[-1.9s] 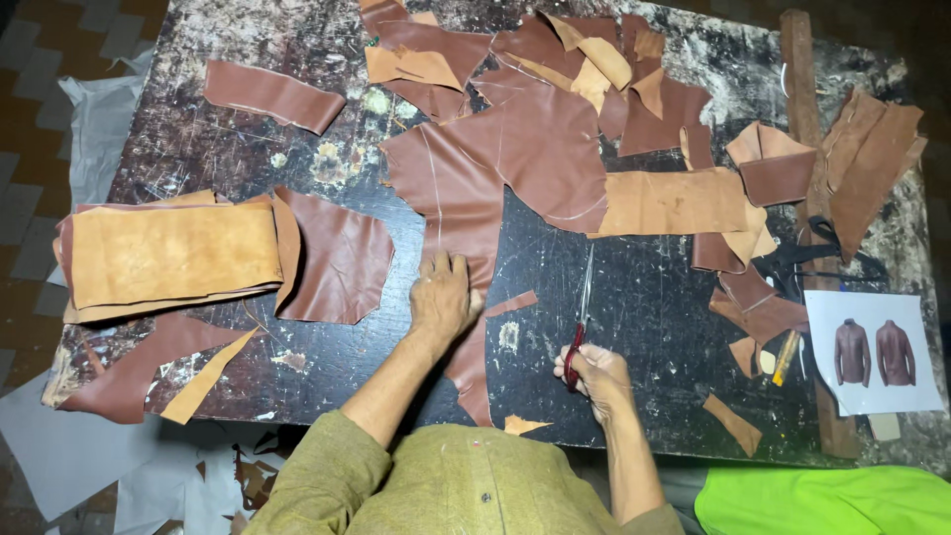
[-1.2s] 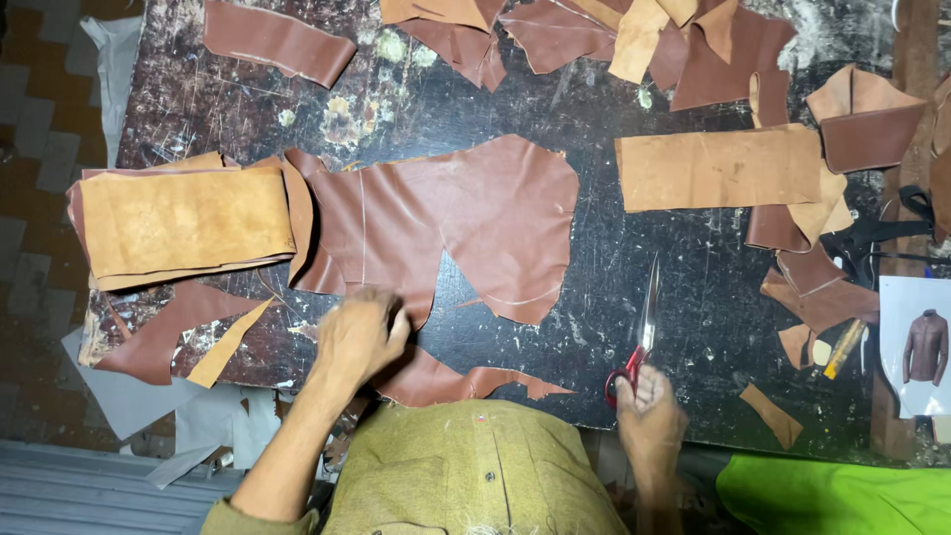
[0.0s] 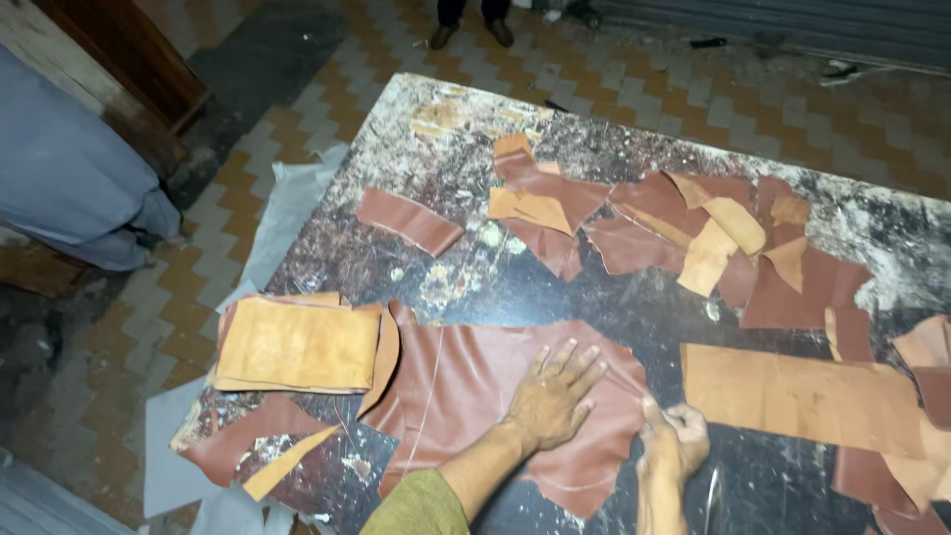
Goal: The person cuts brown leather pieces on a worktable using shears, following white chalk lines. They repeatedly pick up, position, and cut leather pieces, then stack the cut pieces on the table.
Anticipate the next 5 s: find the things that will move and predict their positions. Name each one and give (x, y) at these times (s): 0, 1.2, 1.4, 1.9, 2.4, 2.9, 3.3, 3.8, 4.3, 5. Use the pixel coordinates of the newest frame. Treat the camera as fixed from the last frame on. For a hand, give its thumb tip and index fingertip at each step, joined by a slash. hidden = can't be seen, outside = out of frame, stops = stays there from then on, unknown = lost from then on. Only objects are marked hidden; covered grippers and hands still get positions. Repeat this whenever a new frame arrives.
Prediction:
red-handled shears: (712, 502) (712, 502) (712, 502) (712, 502) (712, 502) (712, 502) outside outside (548, 517) (543, 521)
large chalk-marked brown leather piece: (490, 394) (486, 353) (486, 353) (486, 353) (486, 353) (486, 409) (494, 403) (496, 397) stops
left hand: (595, 397)/(606, 349) (650, 488)/(665, 425) (661, 468)/(662, 405) (665, 457)/(657, 397) (630, 483)/(622, 423) outside outside/(515, 515) (464, 489)/(476, 472) (463, 483)/(476, 464) (462, 479)/(475, 462)
right hand: (645, 388)/(669, 396) outside outside outside outside outside outside outside outside outside

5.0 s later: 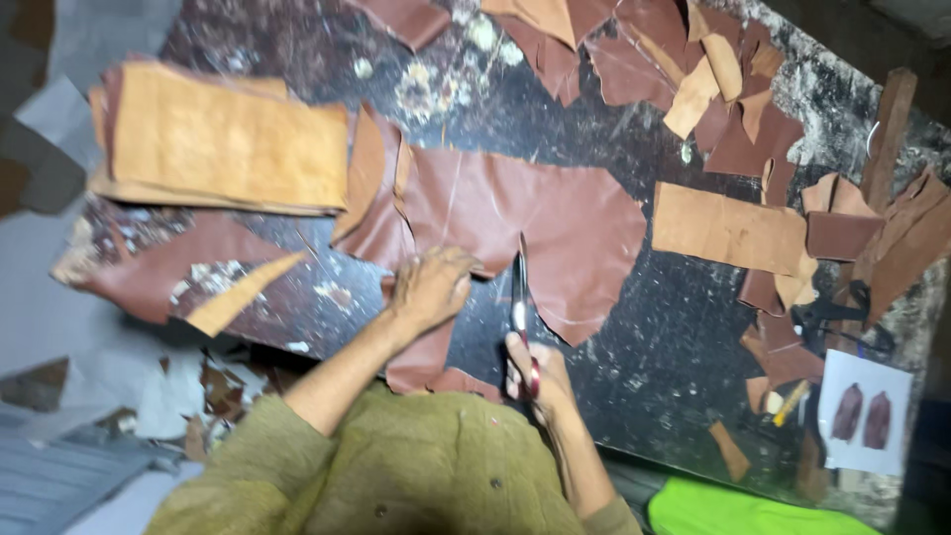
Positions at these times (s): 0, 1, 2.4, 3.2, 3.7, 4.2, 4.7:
red-handled shears: (520, 320) (476, 299) (493, 376) (629, 420) (605, 402) (654, 363) (654, 363)
large chalk-marked brown leather piece: (475, 215) (447, 237) (373, 242) (389, 247) stops
rounded brown leather panel: hidden hidden (558, 261) (558, 261) (566, 271) (783, 232) (650, 274)
small thin leather strip: (499, 301) (499, 301) (499, 301) (499, 301) (499, 301) (499, 301) (702, 360)
left hand: (464, 279)/(476, 263) (425, 275)/(440, 261) (465, 266)/(487, 240) (589, 409)/(579, 387) (605, 229)/(600, 205) (840, 251)/(832, 232) (651, 250)/(648, 216)
right hand: (509, 334)/(512, 366) (457, 292)/(446, 323) (498, 413)/(516, 432) (632, 431)/(616, 443) (601, 423)/(603, 445) (575, 365)/(595, 337) (759, 377)/(778, 380)

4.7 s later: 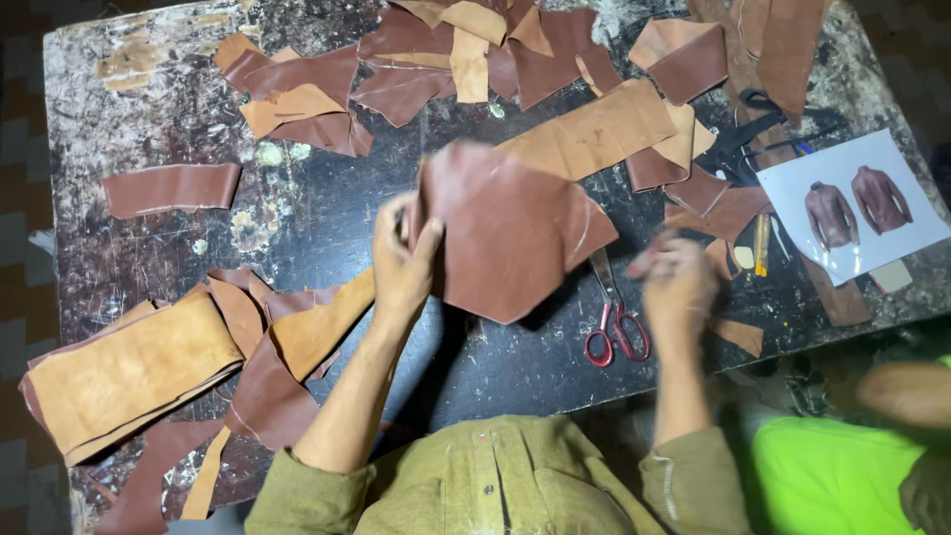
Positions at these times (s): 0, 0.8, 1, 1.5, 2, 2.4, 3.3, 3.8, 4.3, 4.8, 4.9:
red-handled shears: (612, 300) (612, 300) (612, 300) (612, 300) (625, 289) (628, 323) (559, 352) (558, 357) (550, 363) stops
rounded brown leather panel: (505, 230) (475, 292) (487, 287) (477, 290) (476, 288) (474, 290) (485, 294) (487, 293) (476, 294) stops
small thin leather strip: (648, 259) (708, 241) stops
left hand: (440, 228)/(419, 202) (470, 300)/(445, 252) (475, 295)/(447, 246) (476, 311)/(470, 258) (538, 333)/(518, 266) (485, 349)/(491, 324) (496, 346)/(512, 331) (497, 346)/(512, 333) (489, 349)/(506, 336) (478, 363)/(499, 352) (475, 363)/(496, 353)
right hand: (649, 255)/(667, 246) (499, 220)/(523, 214) (504, 217)/(529, 213) (504, 217)/(514, 215) (600, 313)/(617, 301) (592, 355)/(605, 363) (530, 364)/(530, 393) (533, 370)/(534, 396) (530, 381)/(533, 407) stops

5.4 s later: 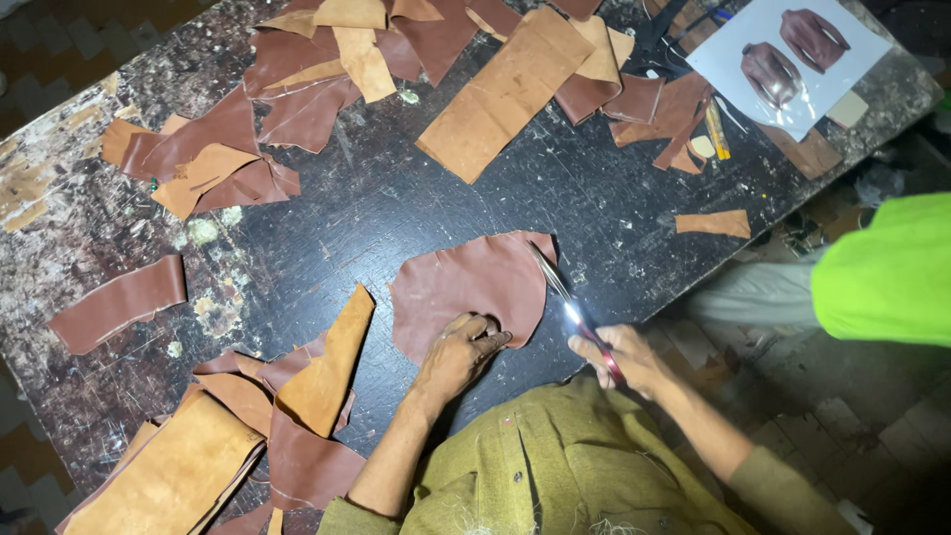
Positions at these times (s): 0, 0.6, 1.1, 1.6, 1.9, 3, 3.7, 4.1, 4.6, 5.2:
red-handled shears: (575, 314) (593, 298) (584, 282) (613, 205) stops
large chalk-marked brown leather piece: (303, 419) (303, 419) (303, 419) (303, 419) (303, 419) (303, 419) (303, 419) (303, 419) (314, 432) (418, 356)
rounded brown leather panel: (470, 293) (467, 292) (463, 287) (458, 293) (433, 299) (475, 312) (469, 303) (448, 362) stops
left hand: (498, 351)/(511, 335) (495, 351)/(510, 339) (506, 348)/(509, 334) (433, 314)/(436, 296) (528, 322)/(520, 282) (438, 282)/(408, 278) (415, 280)/(404, 266) (412, 307)/(393, 284) (369, 461)/(312, 479) (296, 485)/(264, 490)
right hand: (572, 342)/(594, 362) (581, 326)/(614, 337) (581, 314)/(619, 320) (569, 256)/(565, 237) (465, 254)/(466, 230) (501, 301)/(511, 235) (502, 300)/(520, 233) (499, 298)/(515, 232) (403, 344)/(370, 305) (444, 264)/(436, 251)

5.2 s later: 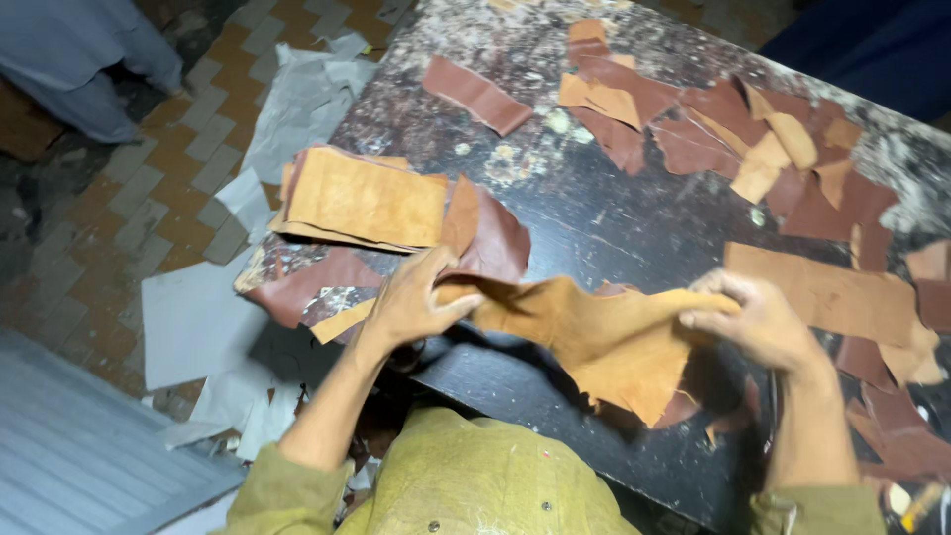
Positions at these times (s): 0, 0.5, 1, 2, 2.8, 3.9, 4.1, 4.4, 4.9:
large chalk-marked brown leather piece: (587, 334) (709, 280) (757, 315) (857, 390) stops
rounded brown leather panel: (676, 404) (676, 404) (676, 404) (635, 357) (636, 348) (353, 201) stops
rounded leather panel with suede back: (487, 235) (487, 235) (493, 232) (621, 360) (640, 349) (357, 201) stops
folded tan and brown leather scrap: (600, 104) (600, 104) (600, 104) (600, 104) (600, 104) (600, 104) (600, 104) (589, 100) (508, 121)
left hand: (461, 293)/(448, 272) (535, 239)/(549, 223) (507, 272)/(505, 264) (583, 327)/(573, 308) (584, 316)/(584, 300) (301, 188)/(271, 147) (403, 263)/(398, 257) (431, 260)/(424, 255) (434, 255)/(424, 253)
right hand: (690, 318)/(696, 305) (832, 334)/(845, 318) unknown

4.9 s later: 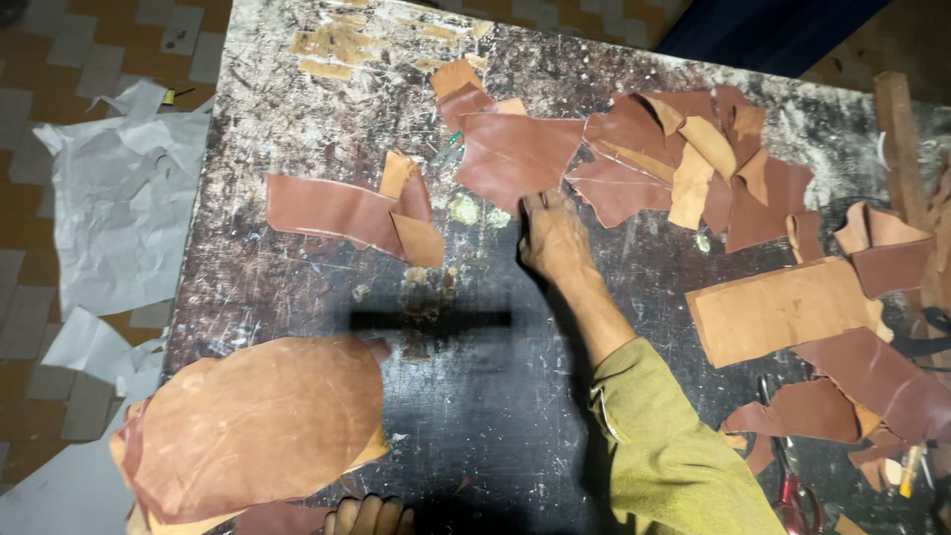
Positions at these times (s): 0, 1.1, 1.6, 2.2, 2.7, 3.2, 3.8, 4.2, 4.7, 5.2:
red-handled shears: (786, 473) hidden hidden hidden hidden (797, 482) outside outside (667, 525) (650, 505)
triangular brown leather piece: (517, 158) (517, 158) (525, 166) (563, 377) (558, 391) (554, 445) stops
angular leather piece with tan back: (765, 205) (771, 205) (773, 205) (753, 268) (695, 319) stops
left hand: (409, 496)/(394, 499) (512, 370)/(520, 358) (580, 230)/(581, 226) (604, 469)/(600, 454) (555, 480)/(567, 469) outside outside outside stops
right hand: (527, 227)/(517, 208) (742, 237)/(756, 235) (759, 212)/(764, 227) (832, 265)/(850, 255) (883, 470)/(885, 461) outside outside outside outside outside

